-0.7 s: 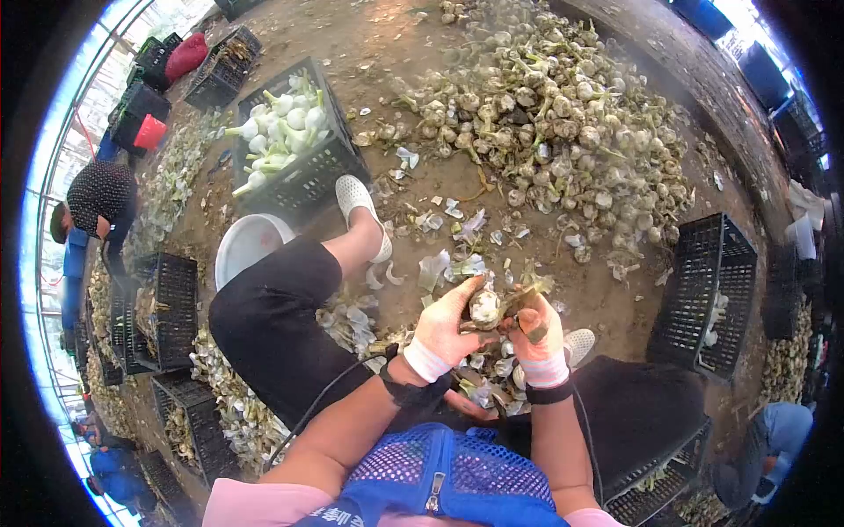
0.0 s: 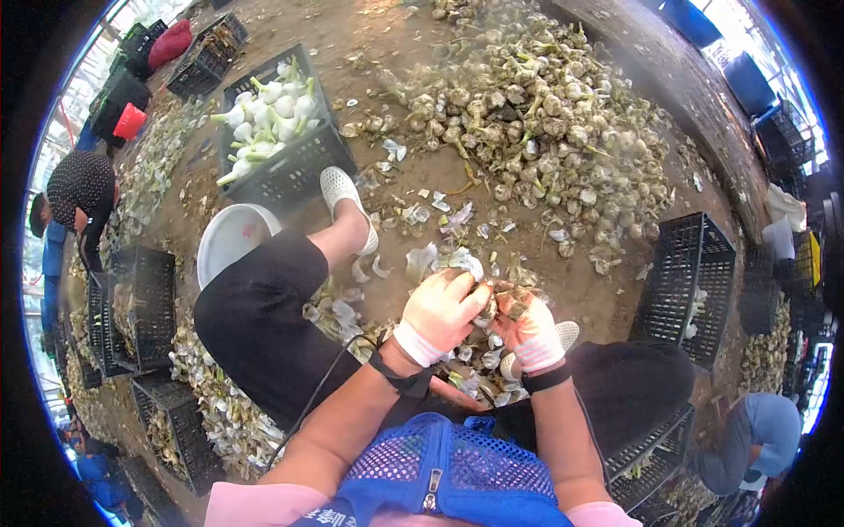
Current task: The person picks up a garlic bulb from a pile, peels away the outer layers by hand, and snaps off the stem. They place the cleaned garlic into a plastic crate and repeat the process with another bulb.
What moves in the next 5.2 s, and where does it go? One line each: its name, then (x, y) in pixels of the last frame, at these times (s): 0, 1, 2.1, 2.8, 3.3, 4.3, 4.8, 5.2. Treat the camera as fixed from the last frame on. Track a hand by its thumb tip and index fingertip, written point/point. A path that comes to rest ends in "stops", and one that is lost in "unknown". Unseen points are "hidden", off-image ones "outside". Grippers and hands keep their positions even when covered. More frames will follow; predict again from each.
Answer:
garlic bulb: (484, 303) (459, 287) (508, 322) (520, 336) (541, 342) (727, 322) hidden hidden
left hand: (471, 313)/(486, 285) (481, 302)/(453, 263) (489, 318)/(497, 302) (481, 284)/(482, 282) (537, 344)/(537, 329) (502, 291)/(492, 286) (507, 160)/(505, 141) (495, 175)/(496, 168)
right hand: (506, 296)/(500, 282) (479, 316)/(475, 302) (501, 336)/(505, 311) (559, 309)/(512, 315) (576, 317)/(525, 311) (612, 323)/(603, 314) (536, 293)/(524, 282) (531, 286)/(522, 279)

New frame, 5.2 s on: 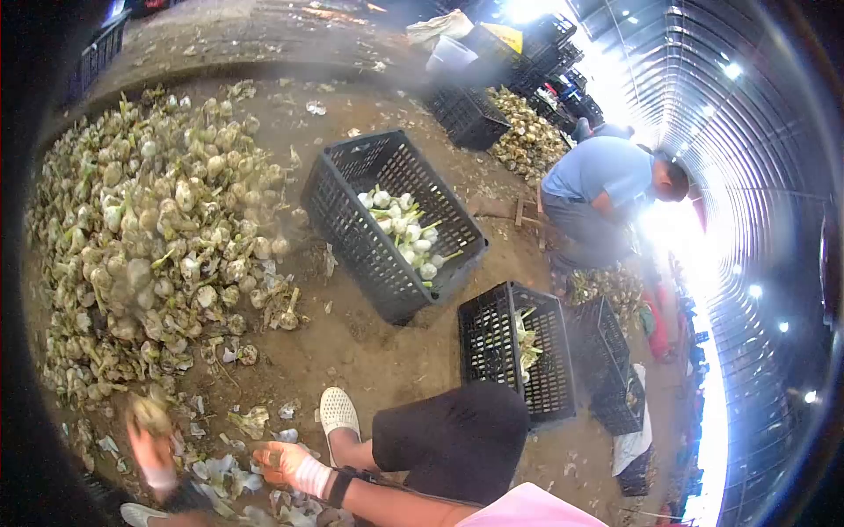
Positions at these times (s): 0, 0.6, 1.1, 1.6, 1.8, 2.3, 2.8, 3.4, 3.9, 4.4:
garlic bulb: (152, 416) outside outside outside outside outside outside outside outside hidden
left hand: (138, 425)/(136, 402) outside outside outside outside outside outside unknown
right hand: (261, 447)/(253, 446) outside/(251, 516) outside/(238, 520) outside outside outside outside outside outside/(229, 518) (252, 511)/(243, 502)

